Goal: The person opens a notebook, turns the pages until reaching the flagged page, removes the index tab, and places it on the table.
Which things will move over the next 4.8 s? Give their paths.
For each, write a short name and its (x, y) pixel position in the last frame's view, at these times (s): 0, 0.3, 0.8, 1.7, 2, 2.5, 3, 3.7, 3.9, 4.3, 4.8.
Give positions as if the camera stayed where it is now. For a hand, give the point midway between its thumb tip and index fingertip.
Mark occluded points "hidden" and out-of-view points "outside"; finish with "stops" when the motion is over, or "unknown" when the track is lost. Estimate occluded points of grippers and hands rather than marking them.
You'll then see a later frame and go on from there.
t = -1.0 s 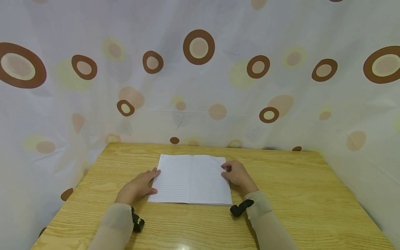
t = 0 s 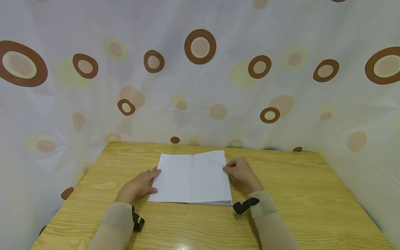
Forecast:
white lined notebook page: (209, 177) (209, 176) (209, 175) (208, 174) (208, 173) (205, 172) (202, 170) (195, 170) (192, 171) (187, 174) (184, 176)
right hand: (231, 167) (230, 164) (228, 161) (226, 157) (225, 154) (221, 156) (217, 156) (210, 161) (207, 164) (202, 168) (199, 171)

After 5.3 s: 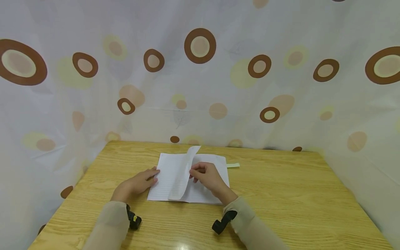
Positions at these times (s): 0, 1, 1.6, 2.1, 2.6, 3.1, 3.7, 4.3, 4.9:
white lined notebook page: (182, 175) (172, 177) stops
left hand: (168, 173) (165, 168) (164, 165) (165, 167) (167, 173) (167, 175) unknown
right hand: (197, 170) (191, 177) (189, 184) (189, 185) (189, 185) (190, 184) (209, 166) (214, 164) (218, 163)

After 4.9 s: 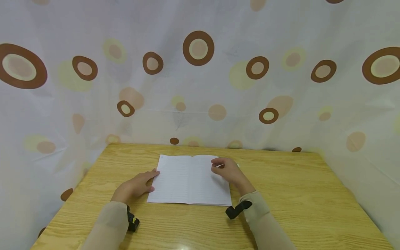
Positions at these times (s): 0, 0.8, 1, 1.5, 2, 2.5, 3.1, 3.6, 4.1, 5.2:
right hand: (218, 164) (226, 164) (226, 166) (230, 171) (227, 170) (227, 166) (229, 160) (228, 164) (227, 164) (223, 160)

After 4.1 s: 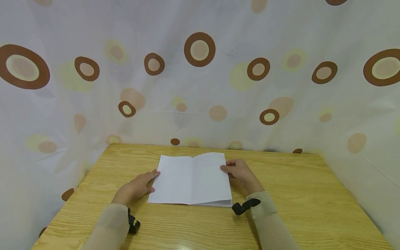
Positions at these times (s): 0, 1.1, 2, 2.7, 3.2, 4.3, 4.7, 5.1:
white lined notebook page: (210, 178) (208, 175) (203, 170) (202, 175) (196, 177) (176, 177) (173, 179) (173, 179)
right hand: (228, 164) (224, 161) (215, 160) (208, 166) (203, 171) (199, 177) (196, 180) (195, 182)

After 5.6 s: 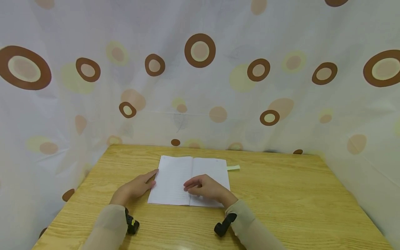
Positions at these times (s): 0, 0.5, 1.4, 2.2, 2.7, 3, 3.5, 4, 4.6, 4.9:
right hand: (193, 186) (192, 189) (197, 180) (211, 170) (216, 167) (221, 164) (227, 161) (228, 163) (228, 167) (229, 169)

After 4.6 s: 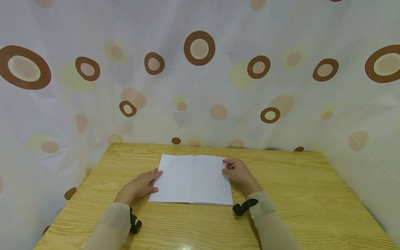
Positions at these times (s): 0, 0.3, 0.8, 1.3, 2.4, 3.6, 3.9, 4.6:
white lined notebook page: (211, 180) (211, 180) (210, 180) (210, 179) (211, 176) (210, 175) (210, 174) (207, 172)
right hand: (229, 164) (229, 167) (228, 168) (229, 166) (229, 158) (228, 153) (228, 153) (224, 154)

